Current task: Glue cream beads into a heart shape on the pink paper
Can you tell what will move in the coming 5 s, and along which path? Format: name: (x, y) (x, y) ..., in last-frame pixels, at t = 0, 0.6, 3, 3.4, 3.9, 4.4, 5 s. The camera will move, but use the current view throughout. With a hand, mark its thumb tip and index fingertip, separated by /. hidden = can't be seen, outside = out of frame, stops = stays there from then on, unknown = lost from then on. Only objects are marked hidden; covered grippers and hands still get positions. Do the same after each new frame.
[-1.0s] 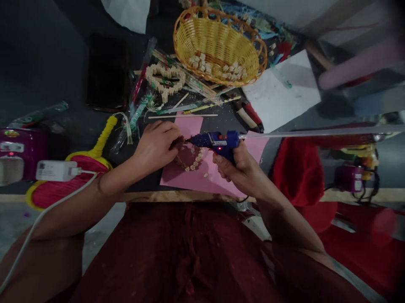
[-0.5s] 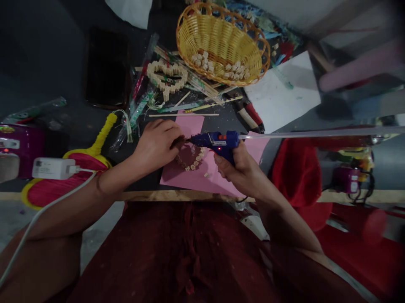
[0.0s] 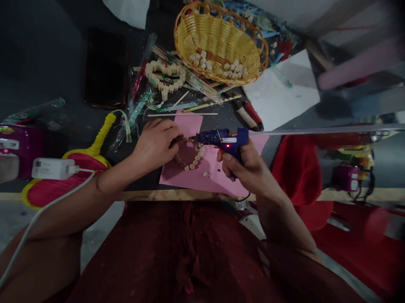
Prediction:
blue hot glue gun: (227, 141) (231, 142) (217, 140) (230, 141) (230, 143) (226, 145) (212, 142)
left hand: (176, 141)/(181, 139) (179, 140)/(183, 138) (169, 137)/(178, 138) (176, 137)/(180, 138) (175, 137)/(180, 139) (172, 142)/(174, 142) (171, 140)/(172, 144)
right hand: (221, 153)/(223, 145) (227, 153)/(229, 149) (212, 154)/(214, 142) (225, 153)/(227, 149) (228, 158)/(228, 149) (222, 160)/(224, 152) (207, 156)/(209, 145)

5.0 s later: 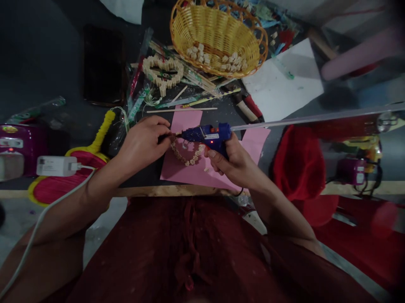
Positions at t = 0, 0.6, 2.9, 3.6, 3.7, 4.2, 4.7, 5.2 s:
blue hot glue gun: (211, 136) (208, 137) (206, 143) (204, 142) (204, 142) (212, 144) (220, 146) (214, 146)
left hand: (170, 136)/(172, 140) (169, 136)/(170, 140) (165, 140)/(169, 144) (165, 140)/(170, 143) (165, 140)/(170, 143) (165, 141)/(170, 144) (168, 145)/(168, 147) (169, 147)/(168, 151)
right hand: (207, 150)/(208, 139) (203, 151)/(205, 136) (201, 156)/(202, 140) stops

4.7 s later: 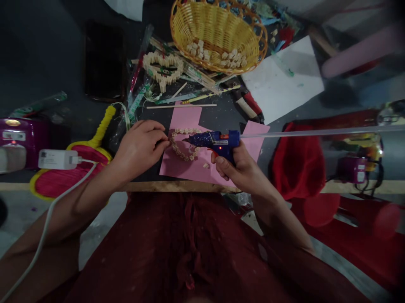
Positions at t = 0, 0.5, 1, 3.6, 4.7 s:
blue hot glue gun: (219, 141) (213, 141) (207, 139) hidden (208, 144)
left hand: (167, 141)/(167, 142) (168, 142)/(168, 146) (167, 144)/(168, 147) (171, 148)/(169, 154) (169, 148)/(169, 154)
right hand: (216, 157)/(216, 144) (210, 156)/(209, 141) (204, 153)/(202, 139) unknown

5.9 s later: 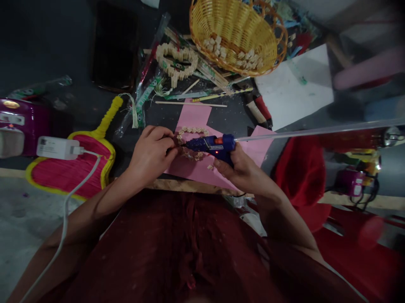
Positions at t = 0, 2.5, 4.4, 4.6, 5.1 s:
blue hot glue gun: (215, 146) (237, 156) (219, 150) stops
left hand: (175, 146)/(175, 151) (206, 162)/(212, 148) (177, 162)/(184, 158) stops
right hand: (212, 160)/(209, 142) (229, 172)/(225, 158) (216, 164)/(215, 156) (216, 165)/(214, 154) (216, 165)/(215, 152)

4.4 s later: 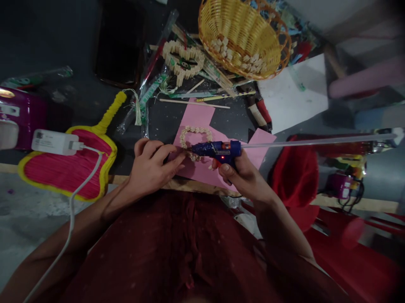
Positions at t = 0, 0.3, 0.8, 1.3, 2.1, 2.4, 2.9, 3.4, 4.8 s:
blue hot glue gun: (222, 151) (222, 152) (222, 152) (234, 149) (267, 145) (272, 142) (272, 142) (272, 142) (274, 129)
thin heart of cream beads: (196, 143) (196, 143) (196, 143) (196, 143) (198, 143) (196, 143) (193, 143) (192, 142) (205, 142)
left hand: (179, 162)/(186, 157) (178, 161)/(185, 158) (177, 161)/(184, 158) (179, 161)/(185, 156) (190, 147)/(188, 102) (183, 148)/(185, 121) (181, 137)/(187, 125) (181, 137)/(189, 124) (241, 192)/(246, 184)
right hand: (220, 164)/(218, 156) (219, 165)/(217, 154) (219, 165)/(217, 153) (234, 164)/(228, 154) (274, 154)/(274, 151) (226, 157)/(242, 127) (196, 135)/(192, 122) (272, 142)/(274, 139) (269, 142)/(272, 139)

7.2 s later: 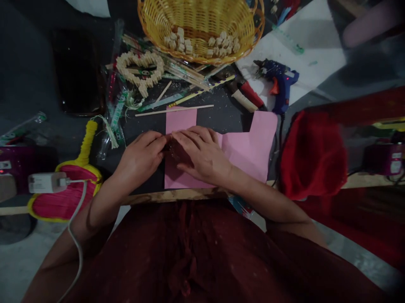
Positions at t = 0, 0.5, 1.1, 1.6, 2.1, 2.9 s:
left hand: (160, 150)/(169, 143) (162, 154)/(170, 141) (161, 153)/(170, 141) (169, 151)/(174, 138) (170, 151)/(174, 137) (174, 153)/(171, 147)
right hand: (179, 163)/(169, 134) (178, 169)/(170, 135) (177, 166)/(169, 135) (177, 171)/(183, 159) (183, 164)/(182, 160) (183, 162)/(185, 161)

